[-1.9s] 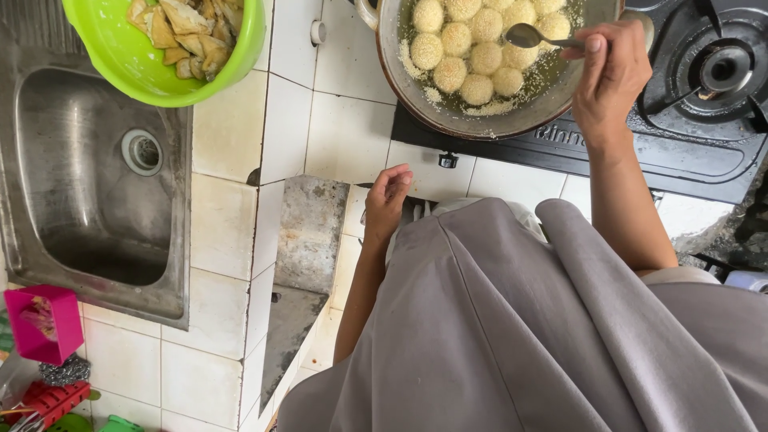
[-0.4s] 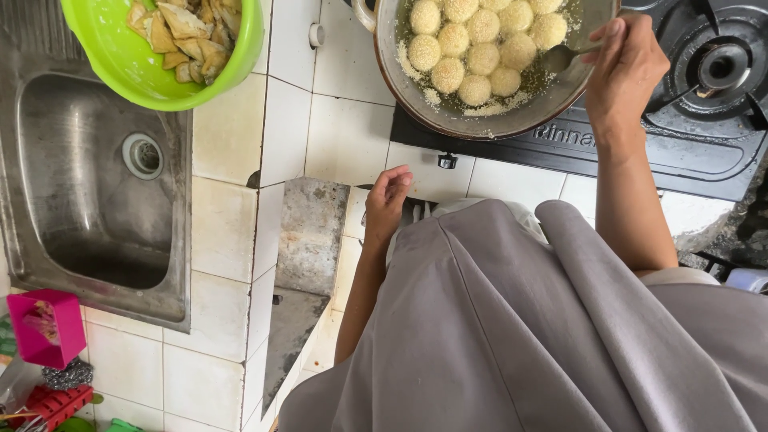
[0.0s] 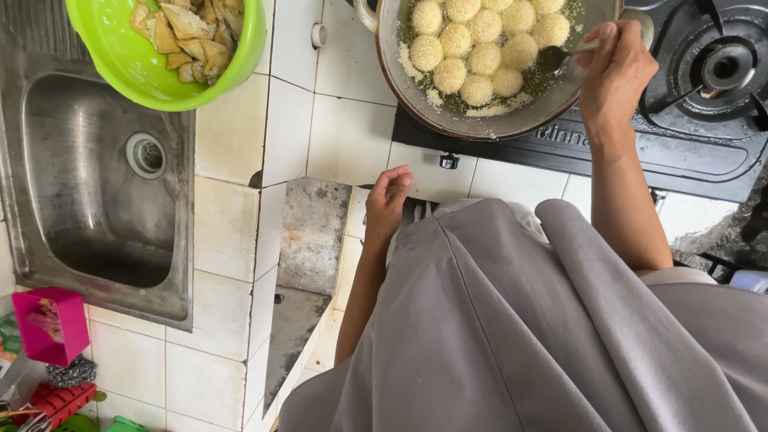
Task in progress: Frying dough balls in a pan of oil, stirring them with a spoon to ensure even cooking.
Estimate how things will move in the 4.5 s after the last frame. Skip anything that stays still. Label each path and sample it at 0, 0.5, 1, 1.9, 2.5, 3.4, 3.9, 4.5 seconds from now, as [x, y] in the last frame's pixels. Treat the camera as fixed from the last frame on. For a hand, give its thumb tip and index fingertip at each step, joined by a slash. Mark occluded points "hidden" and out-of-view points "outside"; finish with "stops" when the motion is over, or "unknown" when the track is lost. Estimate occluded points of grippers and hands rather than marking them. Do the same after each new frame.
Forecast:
metal spoon: [569, 54] [593, 41] [592, 46] [532, 42] [564, 49] [544, 72] [556, 42] [559, 61]
sesame dough ball: [520, 50] [520, 50] [520, 50] [520, 50] [531, 51] [535, 51] [535, 51] [520, 68]
sesame dough ball: [506, 80] [506, 80] [506, 80] [506, 80] [506, 80] [507, 55] [501, 51] [501, 51]
right hand: [612, 26]/[596, 34] [648, 18]/[627, 27] [642, 27]/[622, 30] [563, 33]/[554, 35] [619, 17]/[599, 23] [574, 54]/[565, 60] [569, 51]/[564, 46] [577, 46]/[569, 43]

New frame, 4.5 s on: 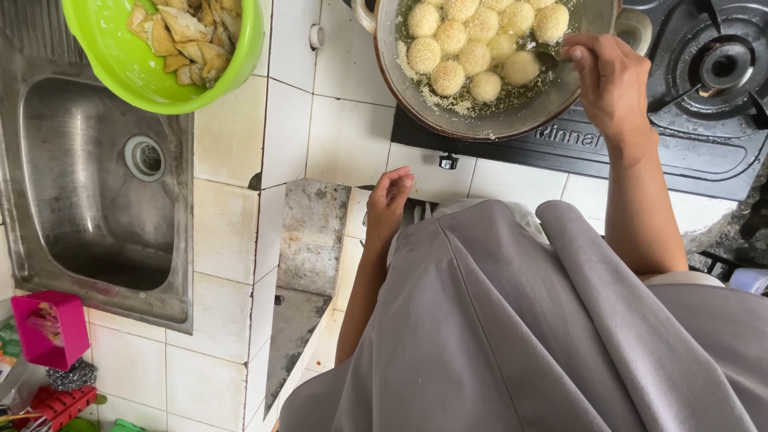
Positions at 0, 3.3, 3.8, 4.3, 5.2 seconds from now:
metal spoon: [558, 60] hidden hidden [437, 39] hidden
right hand: [576, 45]/[568, 42] [596, 3]/[590, 6] unknown

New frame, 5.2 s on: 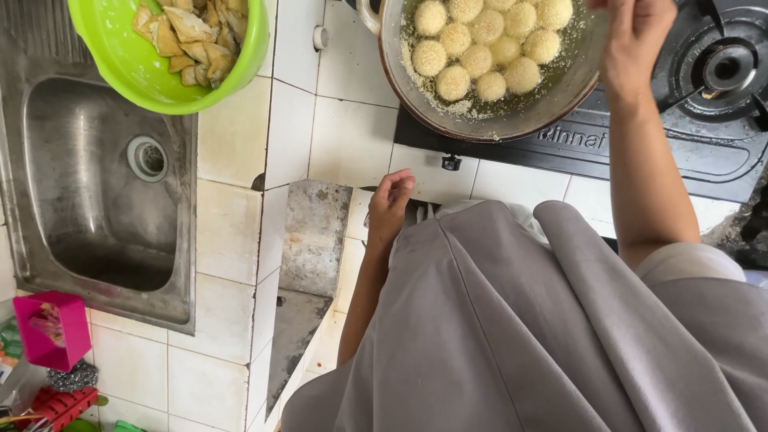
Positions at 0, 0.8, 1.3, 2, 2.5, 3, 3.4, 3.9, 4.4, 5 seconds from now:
metal spoon: hidden [526, 1] [557, 25] [550, 34] [543, 46] [555, 41] [552, 25] [553, 18] [520, 21] [513, 26]
right hand: outside/[592, 1] outside [606, 16]/[586, 13] [584, 33]/[570, 28] [569, 45]/[558, 40] [586, 43]/[575, 34] [574, 36]/[565, 27] [589, 33]/[572, 23] [533, 32]/[531, 24] [536, 41]/[527, 31]

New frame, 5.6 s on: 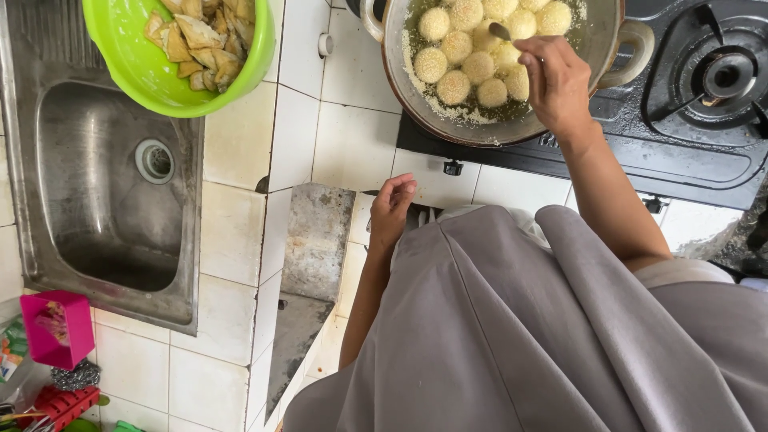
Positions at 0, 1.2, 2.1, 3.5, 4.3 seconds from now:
metal spoon: [509, 38] [550, 20] [555, 65] [546, 45] [599, 48]
right hand: [525, 53]/[522, 44] [588, 31]/[568, 26] [566, 74]/[563, 69] [568, 59]/[561, 51] [621, 48]/[610, 42]

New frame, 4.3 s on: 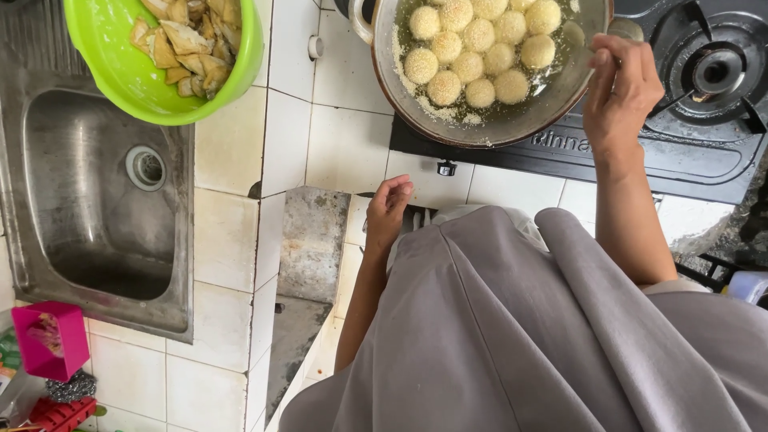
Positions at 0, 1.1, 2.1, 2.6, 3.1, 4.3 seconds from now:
metal spoon: [586, 48] [512, 77] [515, 81] [494, 87] [493, 88] [527, 38]
right hand: [607, 48]/[597, 42] [550, 79]/[536, 78] [557, 78]/[535, 80] [529, 86]/[518, 90] [530, 81]/[518, 89] [570, 51]/[557, 37]

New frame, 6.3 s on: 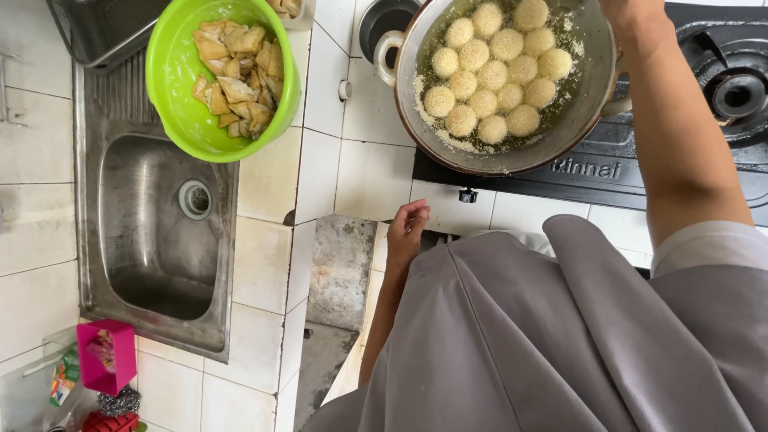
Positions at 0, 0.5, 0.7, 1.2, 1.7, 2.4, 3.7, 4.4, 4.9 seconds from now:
metal spoon: hidden [598, 20] [597, 21] [597, 22] [604, 12] [601, 12] [476, 53] [465, 64] [471, 50]
right hand: [673, 5]/[640, 26] outside unknown

